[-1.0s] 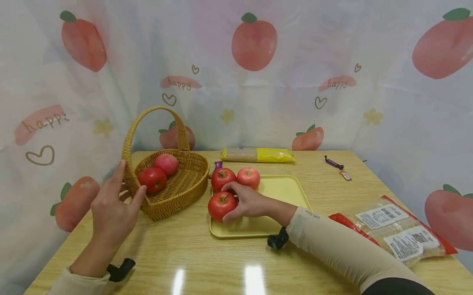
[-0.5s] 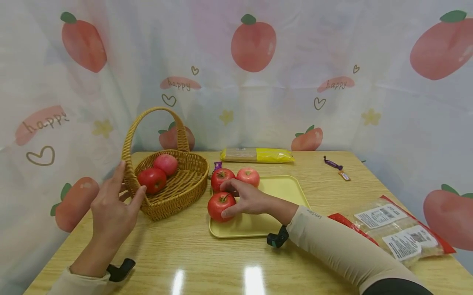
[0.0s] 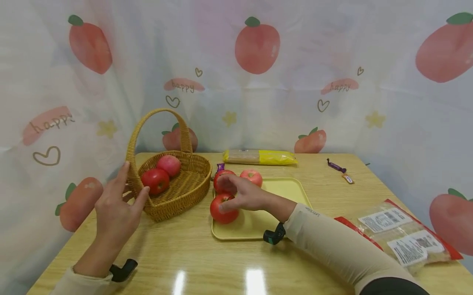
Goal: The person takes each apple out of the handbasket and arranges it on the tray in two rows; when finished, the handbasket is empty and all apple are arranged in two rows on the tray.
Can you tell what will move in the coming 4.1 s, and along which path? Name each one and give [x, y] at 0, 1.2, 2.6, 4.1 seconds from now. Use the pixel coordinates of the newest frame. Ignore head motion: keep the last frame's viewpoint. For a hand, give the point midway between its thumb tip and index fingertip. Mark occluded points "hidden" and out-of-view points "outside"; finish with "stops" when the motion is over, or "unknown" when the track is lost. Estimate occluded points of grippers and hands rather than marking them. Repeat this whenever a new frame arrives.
right hand: [219, 196] [178, 173] [151, 171] [153, 186]

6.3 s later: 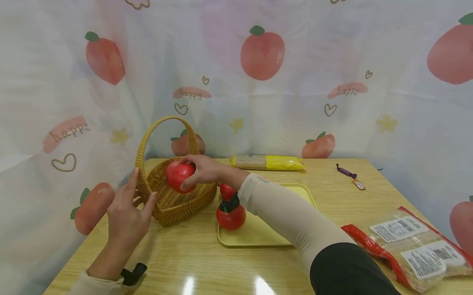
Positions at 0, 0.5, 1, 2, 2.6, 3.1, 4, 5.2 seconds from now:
dark red apple: [183, 177] [193, 178] [204, 178] [235, 184] [253, 191] [259, 200] [259, 210] [255, 212]
right hand: [179, 177] [190, 175] [201, 176] [234, 182] [250, 190] [256, 199] [256, 208] [228, 188]

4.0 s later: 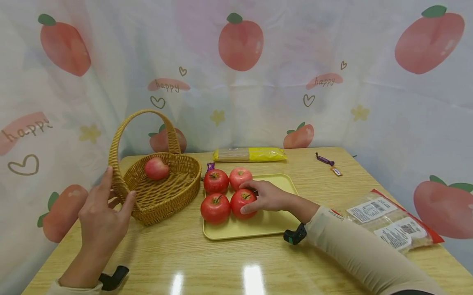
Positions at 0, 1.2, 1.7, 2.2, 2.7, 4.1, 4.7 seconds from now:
right hand: [241, 201] [212, 183] [188, 174] [171, 168] [163, 163] [154, 164] [150, 167]

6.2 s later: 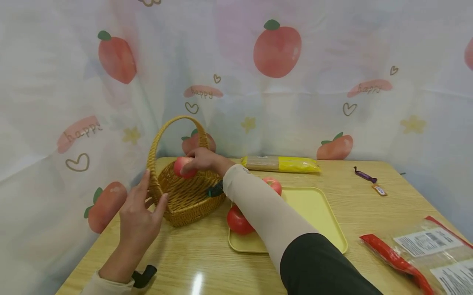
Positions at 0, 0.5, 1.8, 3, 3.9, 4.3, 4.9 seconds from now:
pink apple: [186, 168] [190, 165] [213, 173] [255, 193] [288, 201] [302, 205] [305, 220]
right hand: [182, 166] [186, 164] [209, 171] [251, 190] [285, 198] [299, 203] [304, 218]

